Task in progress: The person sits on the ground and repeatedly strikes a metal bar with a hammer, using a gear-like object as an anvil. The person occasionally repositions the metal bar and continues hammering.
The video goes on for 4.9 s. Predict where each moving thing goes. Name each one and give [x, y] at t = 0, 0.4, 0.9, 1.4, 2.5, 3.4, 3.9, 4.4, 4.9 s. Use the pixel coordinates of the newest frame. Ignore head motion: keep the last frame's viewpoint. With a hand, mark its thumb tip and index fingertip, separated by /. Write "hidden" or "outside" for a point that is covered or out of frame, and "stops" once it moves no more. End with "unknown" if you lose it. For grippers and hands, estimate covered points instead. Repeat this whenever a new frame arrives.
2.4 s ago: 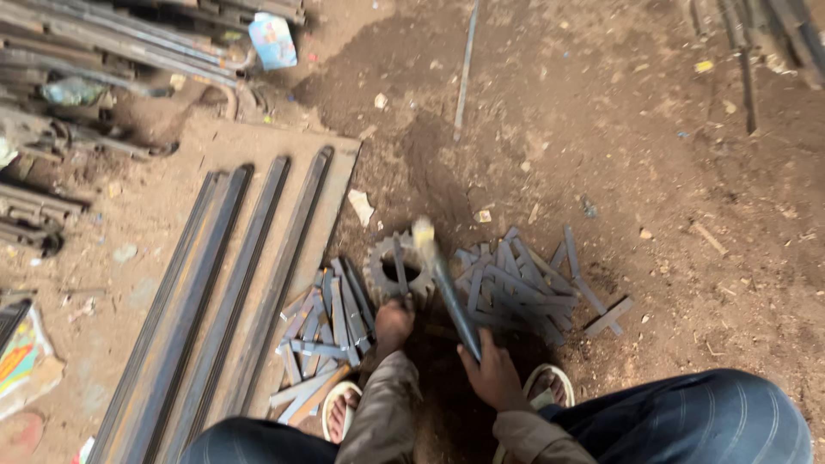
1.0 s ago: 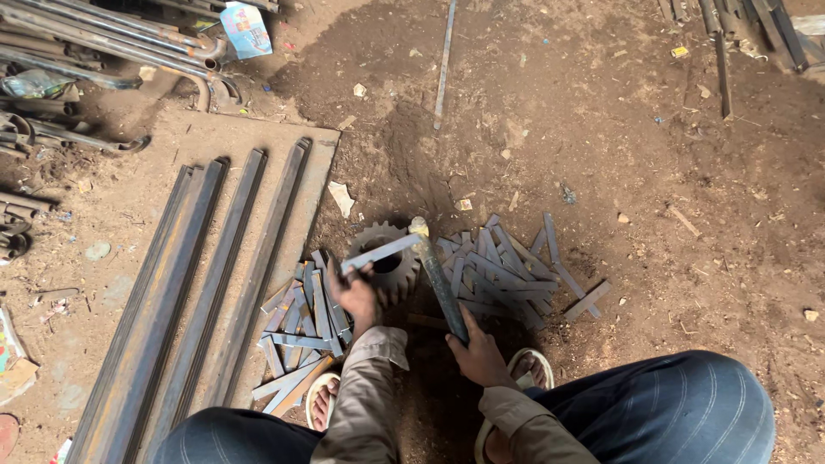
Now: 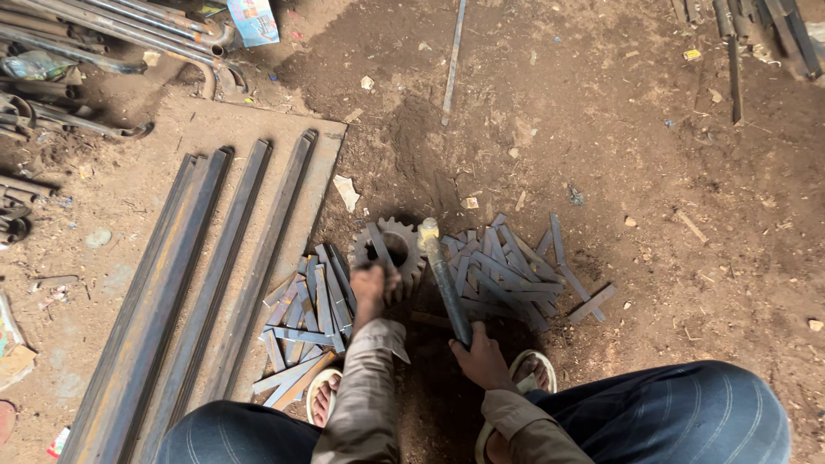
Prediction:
hammer with dark handle: [443, 280] [442, 276] [420, 274] [426, 244] [429, 278] [424, 278] [427, 282] [446, 268] [433, 258]
left hand: [379, 263]/[385, 260] [383, 273]/[382, 291] [393, 284]/[389, 292] [389, 281]/[385, 287] [389, 275]/[382, 291] [385, 288]/[379, 298] [381, 260]/[391, 277] [385, 286]/[385, 301] [388, 286]/[386, 300]
right hand: [452, 341]/[468, 330] [445, 341]/[453, 337] [435, 342]/[445, 322] [435, 316]/[451, 284] [443, 346]/[450, 324] [443, 340]/[449, 322] [441, 340]/[452, 339] [440, 343]/[447, 338] [440, 337]/[446, 343]

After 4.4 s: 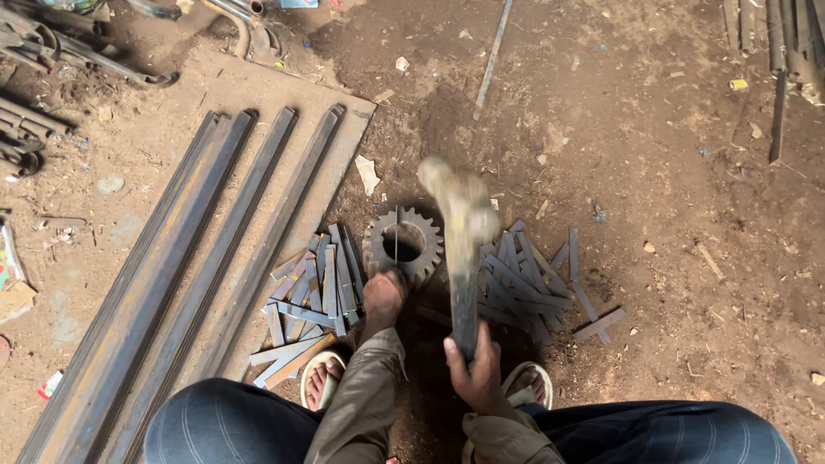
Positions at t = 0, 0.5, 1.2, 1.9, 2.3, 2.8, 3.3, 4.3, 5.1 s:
hammer with dark handle: [463, 264] [450, 253] [443, 276] [443, 282] [449, 281] [435, 288] [439, 292] [453, 291] [431, 280]
short flat metal strip: hidden hidden hidden hidden hidden hidden [330, 272] [391, 236] [398, 248]
left hand: [390, 271]/[388, 286] [394, 272]/[390, 286] [399, 265]/[404, 278] [408, 235]/[412, 234] [400, 248]/[399, 256] [336, 315]/[327, 315] [338, 286]/[333, 296] [393, 252]/[397, 263] [403, 277]/[399, 285]
right hand: [448, 341]/[455, 337] [450, 335]/[454, 341] [449, 339]/[460, 327] [445, 346]/[458, 345] [451, 345]/[465, 346] [453, 352]/[467, 321] [453, 355]/[469, 335] [459, 359]/[470, 360] [439, 348]/[455, 342]

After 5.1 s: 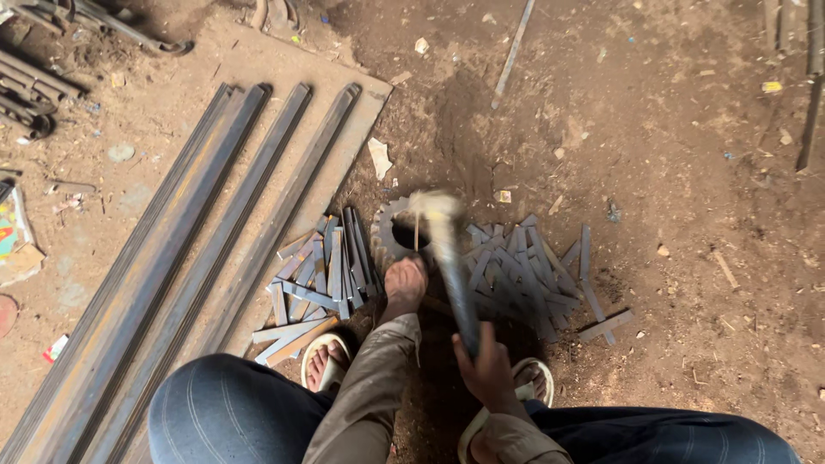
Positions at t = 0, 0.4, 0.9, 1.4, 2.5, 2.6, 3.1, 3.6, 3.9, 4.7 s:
hammer with dark handle: [451, 268] [529, 228] [467, 245] [468, 266] [476, 274] [476, 275] [473, 274] [467, 276] [469, 273] [458, 257]
left hand: [419, 261]/[414, 269] [416, 263]/[408, 272] [413, 263]/[409, 277] [409, 245]/[396, 251] [408, 248]/[418, 250] [412, 247]/[418, 247] [407, 232]/[423, 242] [416, 235]/[421, 250] [417, 246]/[392, 251] [416, 254]/[405, 275]
right hand: [454, 338]/[471, 333] [490, 322]/[501, 313] [458, 319]/[466, 308] [464, 337]/[479, 334] [464, 340]/[479, 342] [464, 340]/[479, 342] [464, 341]/[481, 336] [469, 348]/[488, 327] [469, 344]/[485, 326] [457, 329]/[470, 311]

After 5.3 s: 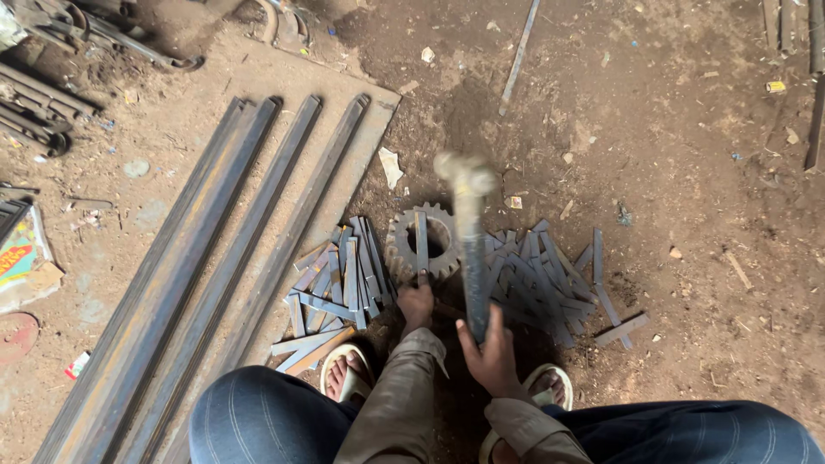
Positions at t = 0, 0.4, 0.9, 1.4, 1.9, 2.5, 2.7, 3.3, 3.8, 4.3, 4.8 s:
hammer with dark handle: [473, 249] [470, 260] [469, 275] [470, 277] [472, 279] [473, 276] [472, 277] [459, 265] [476, 276] [473, 272] [453, 276]
short flat metal strip: [421, 242] [422, 241] [408, 241] [404, 233] [412, 240] [421, 235] [417, 240] [422, 247] [426, 237] [424, 224] [424, 243]
left hand: [423, 270]/[414, 288] [427, 270]/[414, 281] [415, 258]/[405, 268] [404, 250]/[400, 264] [408, 260]/[416, 274] [425, 251]/[423, 258] [420, 264]/[421, 277] [425, 270]/[420, 289] [413, 230]/[433, 248] [414, 257]/[410, 271] [422, 264]/[418, 278]
right hand: [461, 325]/[473, 307] [471, 331]/[480, 318] [473, 342]/[490, 324] [469, 344]/[486, 328] [469, 344]/[480, 341] [470, 340]/[479, 344] [466, 341]/[473, 343] [461, 330]/[467, 334] [471, 337]/[477, 342] [472, 344]/[476, 348] [467, 338]/[474, 344]

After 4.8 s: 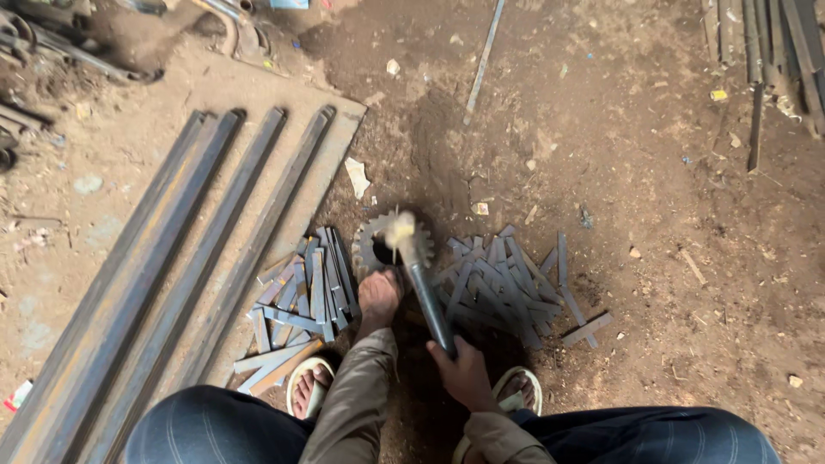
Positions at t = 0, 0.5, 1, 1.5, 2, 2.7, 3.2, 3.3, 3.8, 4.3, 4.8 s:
hammer with dark handle: [420, 280] [441, 264] [445, 291] [453, 280] [443, 283] [442, 289] [426, 286] [422, 282] [442, 289] [432, 286] [436, 298]
short flat metal strip: [394, 247] [405, 236] [410, 245] [404, 233] [389, 239] [389, 237] [394, 238] [394, 237] [387, 237] [396, 241] [387, 240]
left hand: [393, 268]/[388, 283] [394, 265]/[382, 283] [406, 269]/[384, 264] [392, 257]/[391, 260] [383, 260]/[387, 268] [385, 268]/[374, 277] [389, 269]/[361, 276] [387, 271]/[360, 277] [390, 270]/[360, 283] [397, 271]/[376, 275] [387, 269]/[379, 279]
right hand: [434, 341]/[441, 347] [446, 339]/[449, 340] [449, 347]/[454, 357] [453, 341]/[458, 359] [442, 337]/[447, 353] [438, 349]/[445, 354] [430, 351]/[440, 340] [431, 349]/[440, 339] [440, 350]/[451, 353] [433, 351]/[443, 336] [440, 357]/[452, 350]

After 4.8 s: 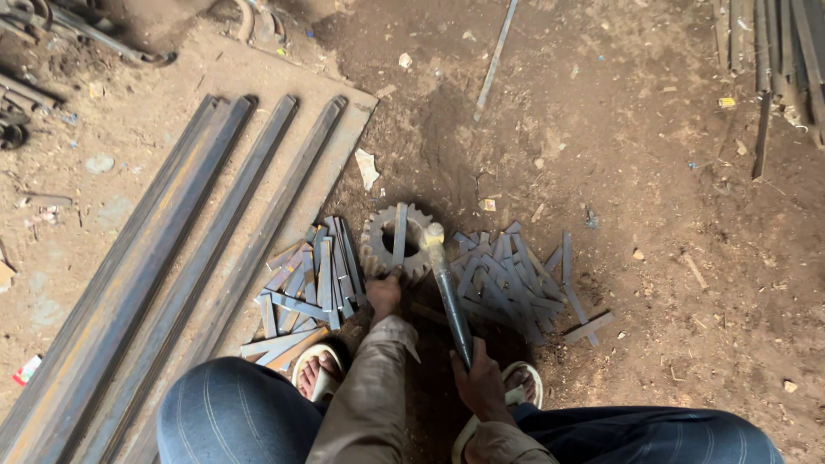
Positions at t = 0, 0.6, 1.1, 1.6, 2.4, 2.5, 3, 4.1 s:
hammer with dark handle: [449, 294] [452, 291] [441, 287] [456, 288] [469, 270] [459, 287] [455, 311] [495, 239]
short flat metal strip: [400, 236] [389, 232] [389, 227] [398, 228] [396, 233] [393, 237] [391, 234] [381, 230]
left hand: [399, 265]/[391, 274] [385, 259]/[387, 266] [388, 235]/[396, 243] [391, 259]/[386, 273] [391, 273]/[387, 277] [392, 272]/[386, 276] [375, 272]/[371, 261] [375, 259]/[377, 270]
right hand: [451, 351]/[464, 346] [447, 350]/[457, 352] [448, 343]/[457, 350] [455, 345]/[460, 346] [462, 329]/[471, 330] [461, 337]/[467, 348] [452, 352]/[458, 368] [473, 330]/[483, 311]

